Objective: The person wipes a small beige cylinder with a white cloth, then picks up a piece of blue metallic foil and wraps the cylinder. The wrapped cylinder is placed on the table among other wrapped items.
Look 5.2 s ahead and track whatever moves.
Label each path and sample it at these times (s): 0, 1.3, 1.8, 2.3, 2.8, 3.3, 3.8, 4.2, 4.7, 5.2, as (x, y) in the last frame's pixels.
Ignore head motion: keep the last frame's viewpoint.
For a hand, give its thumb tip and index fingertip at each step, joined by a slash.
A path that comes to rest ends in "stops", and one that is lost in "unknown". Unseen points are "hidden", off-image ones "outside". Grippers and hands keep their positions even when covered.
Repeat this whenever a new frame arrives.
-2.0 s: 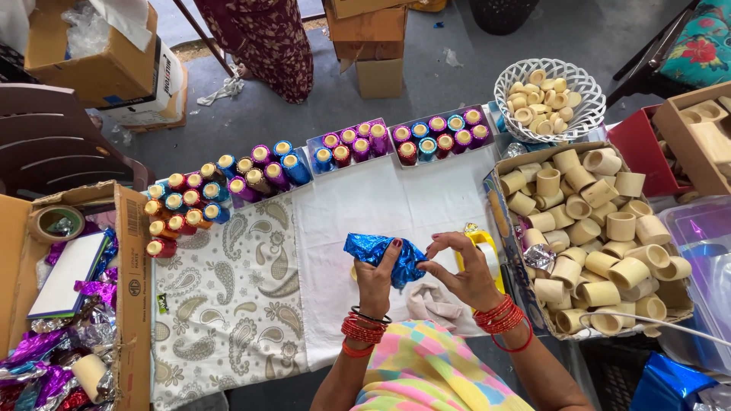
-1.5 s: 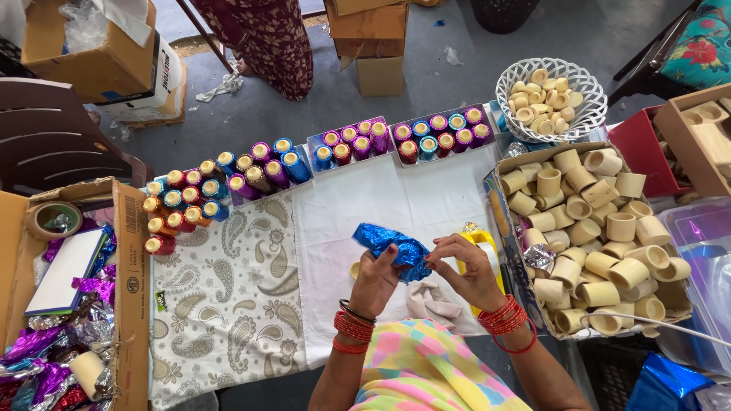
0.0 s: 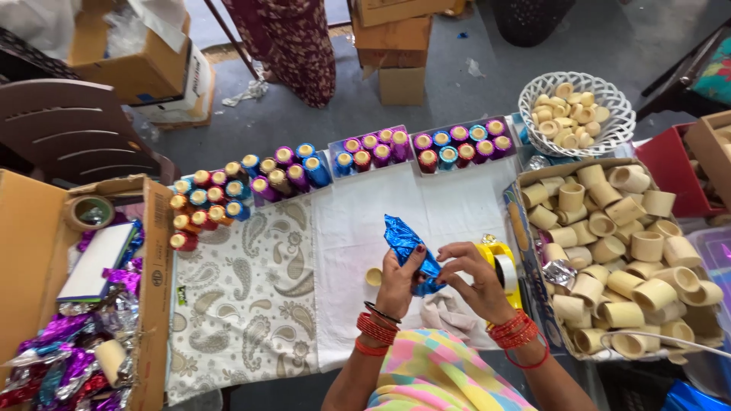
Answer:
dark blue foil sheet with silver back: (411, 253) (411, 261) (396, 256) (394, 257) (397, 254) (403, 259) (403, 258) (398, 257) (395, 252) (396, 246)
left hand: (420, 247)/(420, 256) (421, 250)/(426, 268) (413, 249)/(421, 261) (414, 249)/(423, 254) (401, 244)/(409, 261) (415, 254)/(420, 264) (418, 253)/(419, 268) (403, 247)/(406, 264) (390, 242)/(395, 257) (381, 243)/(391, 245)
right hand: (441, 281)/(442, 276) (441, 282)/(435, 280) (443, 281)/(462, 258) (446, 272)/(454, 257) (448, 267)/(462, 258) (449, 269)/(438, 258) (441, 278)/(436, 268) (438, 282)/(435, 274) (460, 280)/(460, 270) (452, 285)/(498, 282)

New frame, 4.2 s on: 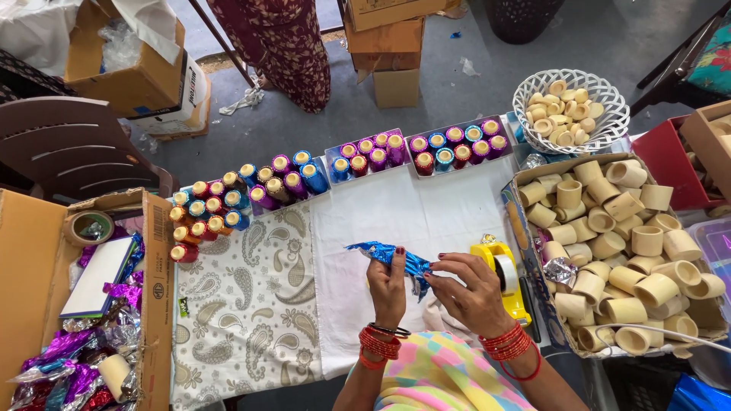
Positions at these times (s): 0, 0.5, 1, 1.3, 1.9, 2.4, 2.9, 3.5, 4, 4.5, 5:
dark blue foil sheet with silver back: (394, 260) (391, 256) (391, 250) (384, 242) (391, 258) (429, 294) (425, 302) (371, 327) (303, 335) (33, 397) (64, 368)
left hand: (399, 251)/(403, 266) (385, 246)/(391, 260) (376, 247)/(387, 249) (376, 250)/(385, 246) (418, 306)/(403, 299) (423, 282)/(426, 273) (424, 269)/(424, 265) (373, 304)/(348, 273) (302, 329)/(301, 316) (81, 381)/(65, 380) (132, 349)/(129, 352)
right hand: (434, 284)/(430, 277) (456, 281)/(455, 271) (449, 286)/(493, 282) (434, 291)/(476, 265) (446, 271)/(446, 259) (455, 280)/(446, 270) (458, 268)/(451, 254) (395, 281)/(390, 271) (350, 319)/(332, 306) (390, 320)/(386, 298) (393, 328)/(389, 310)

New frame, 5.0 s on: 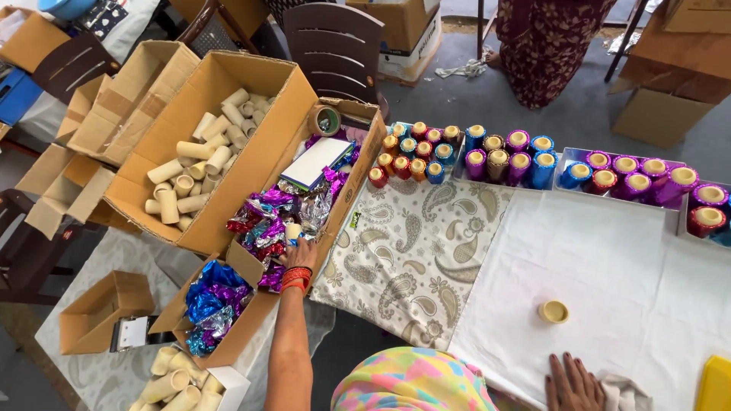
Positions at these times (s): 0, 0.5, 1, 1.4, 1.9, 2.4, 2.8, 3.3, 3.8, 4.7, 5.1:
light blue foil sheet with silver back: hidden hidden hidden (262, 222) (379, 217) (629, 344) (662, 331) (662, 334) (660, 333) (658, 316) (670, 316)
crumpled red foil scrap: hidden hidden hidden hidden (401, 163) (637, 253) stops
left hand: (312, 243)/(307, 244) (296, 233)/(283, 226) (277, 247)/(255, 231) (255, 231)/(253, 231) (373, 211)/(362, 200) (635, 330)/(631, 321) (636, 318)/(618, 302) (626, 296)/(650, 295) (642, 306)/(632, 307) (654, 327)/(655, 318) (658, 330)/(660, 318)
right hand: (550, 375)/(555, 355) (553, 379)/(557, 357) (574, 392)/(578, 366) (573, 388)/(578, 362) (568, 363)/(576, 347) (655, 359)/(659, 323) (697, 352)/(700, 348) (689, 338)/(691, 332) (721, 329)/(717, 325) outside (697, 362)/(720, 356)

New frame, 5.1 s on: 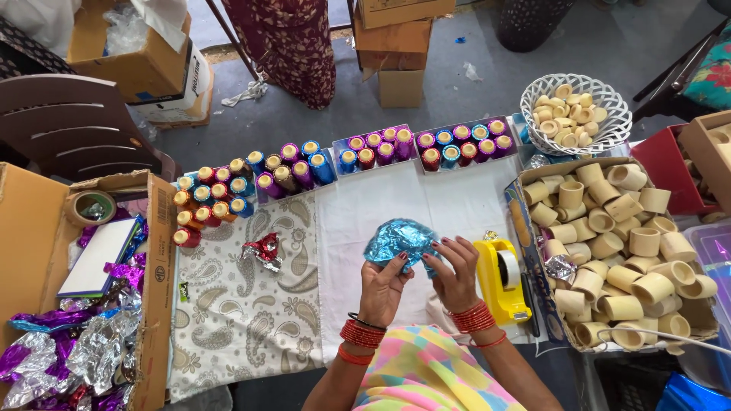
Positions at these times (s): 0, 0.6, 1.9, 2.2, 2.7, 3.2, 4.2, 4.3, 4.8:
light blue foil sheet with silver back: (402, 243) (398, 246) (398, 250) (398, 251) (399, 253) (394, 250) (386, 248) (392, 245) (402, 246)
left hand: (400, 256)/(398, 248) (411, 260)/(401, 241) (410, 255)/(404, 251) (408, 256)/(403, 250) (385, 245)/(387, 247) (378, 246)/(375, 223) (354, 211)/(354, 213) (352, 210)/(344, 206) (408, 250)/(413, 238)
right hand: (430, 263)/(430, 256) (429, 264)/(429, 252) (423, 251)/(422, 247) (426, 247)/(426, 242) (439, 241)/(434, 238) (430, 251)/(427, 245) (429, 260)/(426, 250) (433, 259)/(430, 251) (430, 264)/(431, 260)

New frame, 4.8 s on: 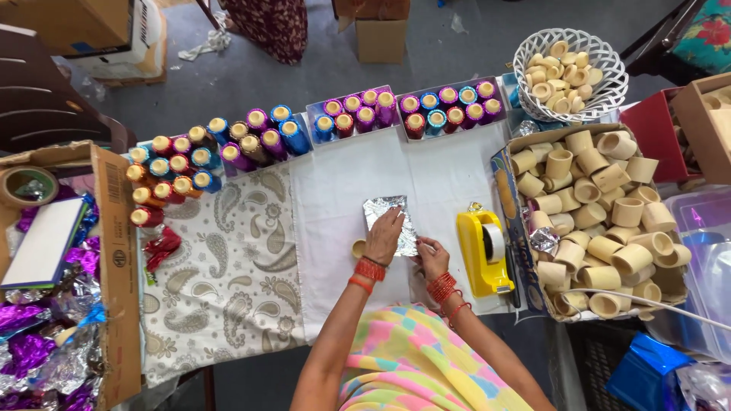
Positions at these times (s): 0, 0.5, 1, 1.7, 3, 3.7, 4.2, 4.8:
light blue foil sheet with silver back: (389, 224) (385, 234) (389, 227) (387, 234) (392, 234) (392, 238) (394, 239) (393, 231)
small beige cylinder: (359, 248) (359, 248) (359, 248) (359, 248) hidden (363, 245) (395, 246) (395, 243)
left hand: (396, 229)/(401, 217) (398, 246)/(397, 233) (410, 269)/(410, 251) (402, 294)/(410, 274) (374, 222)/(376, 209) (374, 257)/(362, 235) (402, 258)/(394, 234) (392, 253)/(390, 232)
right hand: (418, 242)/(419, 238) (405, 241)/(398, 227) (384, 240)/(373, 225) (373, 199)/(372, 172) (398, 281)/(394, 250) (409, 255)/(403, 242) (423, 258)/(419, 248) (406, 276)/(400, 263)

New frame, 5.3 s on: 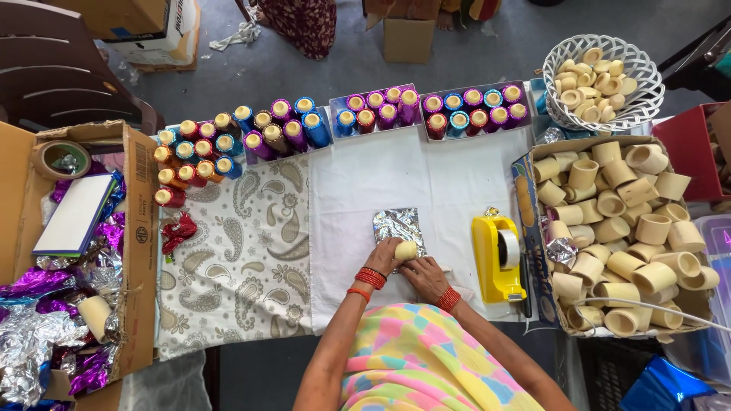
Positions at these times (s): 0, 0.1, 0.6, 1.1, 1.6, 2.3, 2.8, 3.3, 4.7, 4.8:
left hand: (401, 258)/(402, 240) (401, 259)/(401, 241) (395, 259)/(402, 242) (397, 262)/(402, 243) (399, 275)/(397, 237) (390, 258)/(391, 238) (399, 268)/(399, 258) (399, 266)/(399, 259) (398, 260)/(397, 247) (399, 261)/(396, 247)
right hand: (409, 278)/(401, 267) (409, 276)/(401, 266) (409, 273)/(399, 263) (410, 272)/(403, 264) (407, 267)/(400, 260) (405, 257)/(399, 249) (404, 255)/(400, 243) (395, 228)/(396, 214) (406, 256)/(405, 242) (405, 256)/(404, 240)

